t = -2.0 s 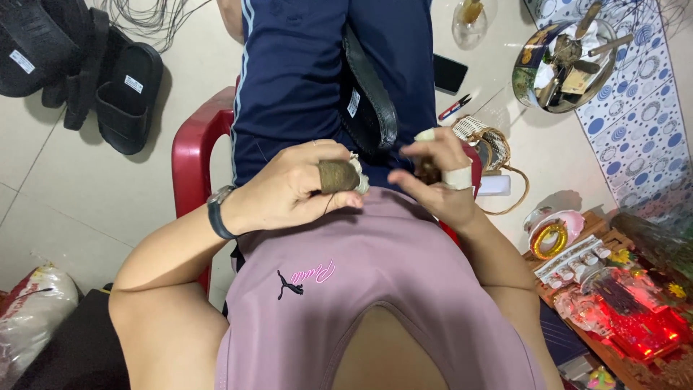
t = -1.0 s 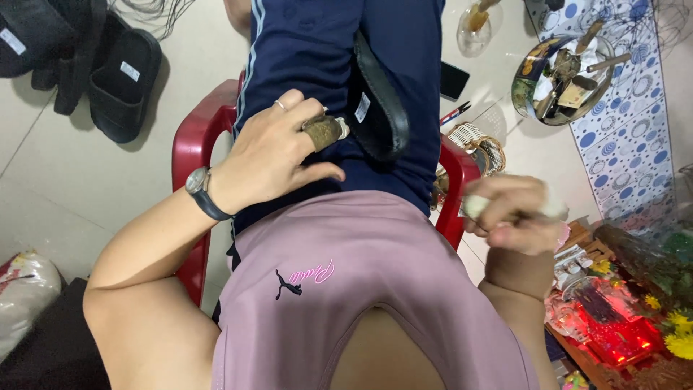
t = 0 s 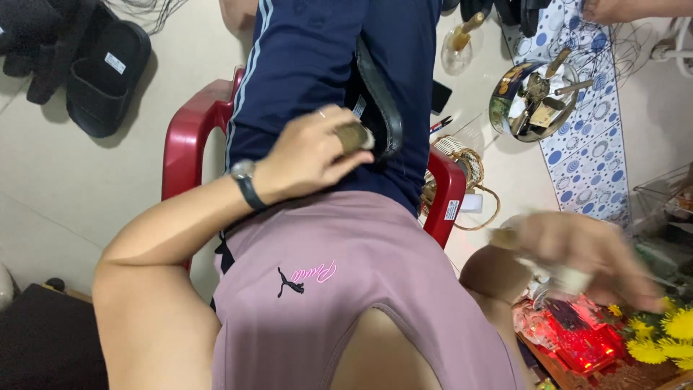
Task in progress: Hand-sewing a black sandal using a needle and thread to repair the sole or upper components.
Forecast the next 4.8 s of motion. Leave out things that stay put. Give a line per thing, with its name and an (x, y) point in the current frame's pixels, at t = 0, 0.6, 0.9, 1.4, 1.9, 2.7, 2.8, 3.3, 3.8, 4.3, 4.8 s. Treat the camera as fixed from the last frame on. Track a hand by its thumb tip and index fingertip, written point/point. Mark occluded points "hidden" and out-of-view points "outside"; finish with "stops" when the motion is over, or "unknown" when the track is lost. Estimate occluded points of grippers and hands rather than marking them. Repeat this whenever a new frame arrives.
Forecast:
black slide sandal: (377, 100) (377, 100) (377, 100) (377, 100) (376, 97) (378, 85) (376, 83) (375, 68) (377, 73) (382, 75) (375, 72)
wooden-handled sewing awl: (509, 238) (600, 162) (446, 156) (423, 150) (416, 146) (408, 144) (406, 145) (403, 141) (397, 145) (421, 163) (436, 182)
thin black sewing thread: (353, 141) (297, 101) (308, 106) (325, 115) (342, 124) (287, 105) (280, 109) (286, 108) (292, 107) hidden hidden
left hand: (373, 156)/(370, 137) (188, 35)/(158, 39) (348, 146)/(354, 105) (354, 76)/(361, 83) unknown
right hand: (638, 301)/(607, 296) (646, 142)/(654, 158) (426, 155)/(433, 125) (412, 135)/(381, 122) (431, 144)/(405, 134) (417, 156)/(398, 133) (410, 154)/(398, 139) (403, 141)/(396, 134) (392, 152)/(390, 134) (402, 175)/(404, 156) (453, 191)/(454, 168)

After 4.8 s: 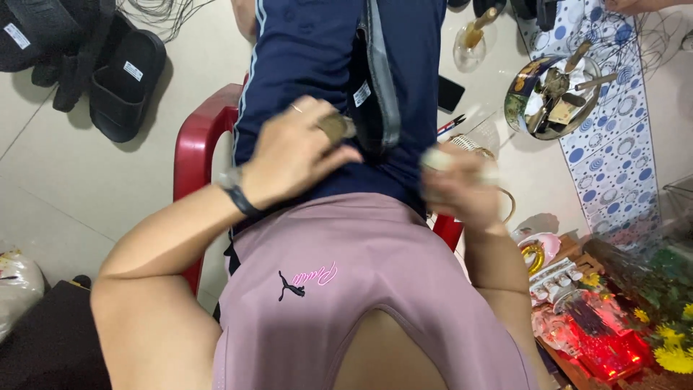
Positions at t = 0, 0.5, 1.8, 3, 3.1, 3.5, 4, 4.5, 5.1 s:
wooden-handled sewing awl: (442, 184) (426, 156) (417, 146) hidden hidden (419, 161) (580, 204) (421, 157) (438, 140)
left hand: (359, 159)/(352, 128) (366, 149)/(363, 134) (391, 146)/(376, 120) (396, 148)/(390, 127) (396, 143)/(388, 113) (384, 152)/(379, 110) (297, 83)/(267, 88) (381, 141)/(372, 146) (330, 96)/(318, 103)
right hand: (460, 194)/(461, 170) (404, 158)/(407, 135) (426, 159)/(402, 130) (446, 173)/(415, 138) (458, 177)/(425, 140) (405, 166)/(401, 159) (660, 191)/(657, 181) (415, 140)/(404, 133) (424, 144)/(415, 133)

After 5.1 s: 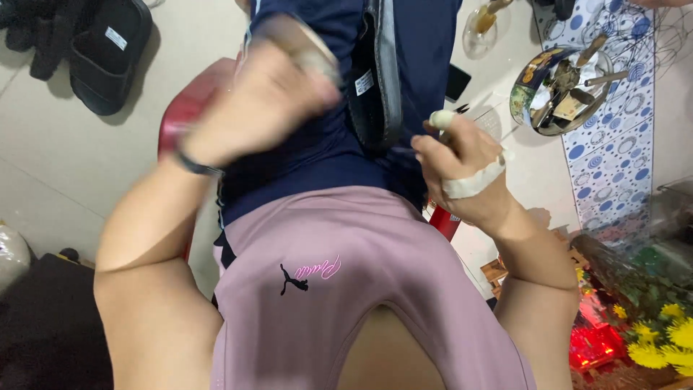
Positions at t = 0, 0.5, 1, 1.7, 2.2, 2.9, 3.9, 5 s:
wooden-handled sewing awl: (442, 146) (419, 139) (406, 144) (432, 149) (402, 157) (448, 181) (413, 173) (420, 179)
thin black sewing thread: hidden (279, 97) hidden hidden hidden hidden (375, 156) (377, 157)
left hand: (328, 91)/(315, 97) (387, 145)/(376, 102) (392, 155)/(382, 125) (377, 160)/(358, 151) (374, 178)/(360, 174) (392, 150)/(395, 134) (364, 174)/(358, 156) (363, 166)/(359, 144)
right hand: (426, 149)/(417, 137) (431, 146)/(406, 126) (403, 150)/(397, 138) (421, 148)/(421, 136) (392, 161)/(389, 144) (461, 195)/(434, 159) (387, 161)/(396, 162) (395, 176)/(394, 174)

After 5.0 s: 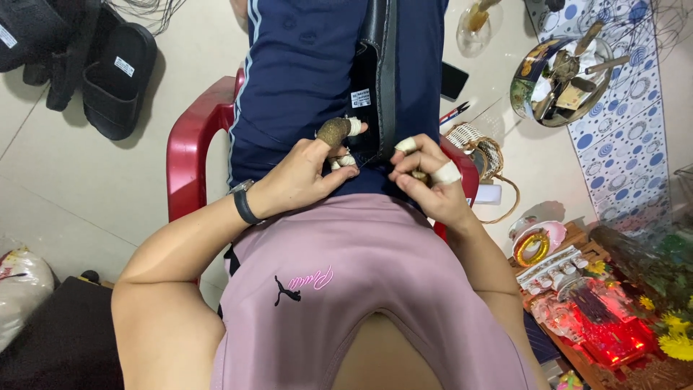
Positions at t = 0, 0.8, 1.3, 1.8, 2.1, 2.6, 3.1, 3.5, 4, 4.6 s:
wooden-handled sewing awl: (419, 177) (561, 112) (402, 154) (403, 149) (404, 148) (405, 157) (406, 166) (407, 173) (417, 177) (435, 181)
left hand: (361, 168)/(356, 147) (217, 59)/(214, 29) (357, 80)/(356, 108) (361, 150)/(349, 121) (373, 158)/(368, 111) (384, 151)/(377, 120) (372, 166)/(376, 165) (385, 167)/(380, 132) (360, 167)/(347, 156) (347, 151)/(336, 143)
right hand: (394, 175)/(393, 174) (563, 122)/(560, 107) (394, 134)/(369, 125) (405, 154)/(388, 139) (414, 156)/(388, 135) (410, 161)/(393, 133) (389, 164)/(383, 144) (415, 181)/(394, 154) (391, 183)/(387, 178) (445, 153)/(442, 158)

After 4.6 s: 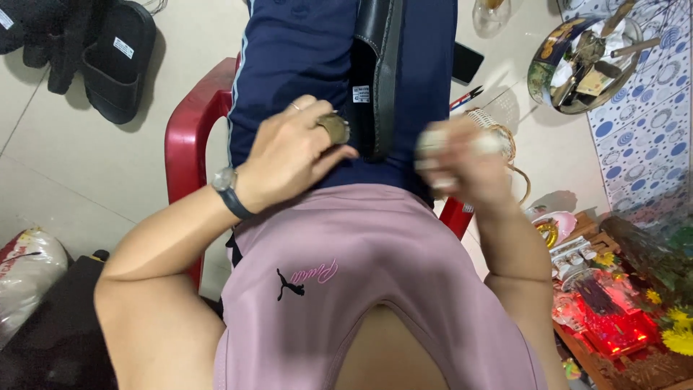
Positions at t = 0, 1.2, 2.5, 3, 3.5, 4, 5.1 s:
black slide sandal: (375, 67) (375, 66) (383, 55) (382, 68) (383, 73) (383, 73) (382, 67)
wooden-handled sewing awl: (442, 179) (405, 149) hidden (418, 165) (433, 179) (417, 176) (418, 150)
left hand: (350, 146)/(338, 137) (234, 37)/(221, 37) (379, 181)/(374, 172) (394, 168)/(395, 132) (376, 166)/(372, 147) (376, 177)/(378, 143) (371, 84)/(372, 106)
right hand: (454, 149)/(450, 155) (407, 156)/(396, 142) (403, 160)/(397, 145) (423, 170)/(400, 148) (404, 183)/(400, 178) (391, 171)/(384, 167) (413, 134)/(379, 123)

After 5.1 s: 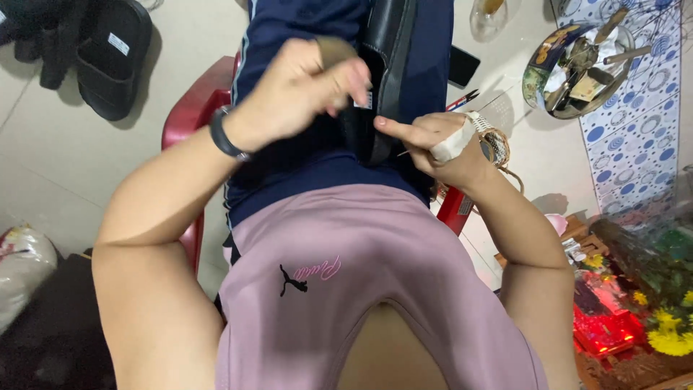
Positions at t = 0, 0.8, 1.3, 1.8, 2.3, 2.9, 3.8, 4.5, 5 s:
black slide sandal: (383, 69) (379, 69) (384, 68) (386, 68) (390, 72) (386, 64) (386, 64) (380, 64) (381, 55)
wooden-handled sewing awl: (417, 152) (412, 150) (405, 149) (405, 151) (421, 166) (539, 165) (412, 147) (414, 142) (408, 141)
left hand: (372, 86)/(373, 108) (378, 156)/(371, 122) (388, 159)/(368, 137) (379, 153)/(379, 130) (383, 165)/(381, 119) (315, 109)/(304, 103) (389, 119)/(383, 113) (382, 151)/(372, 114) (392, 148)/(372, 119)
right hand: (412, 135)/(379, 124) (423, 159)/(398, 139) (400, 152)/(393, 138) (405, 155)/(389, 137) (402, 167)/(395, 160) (598, 108)/(597, 122) (397, 134)/(382, 119) (423, 145)/(399, 131) (400, 143)/(394, 132)

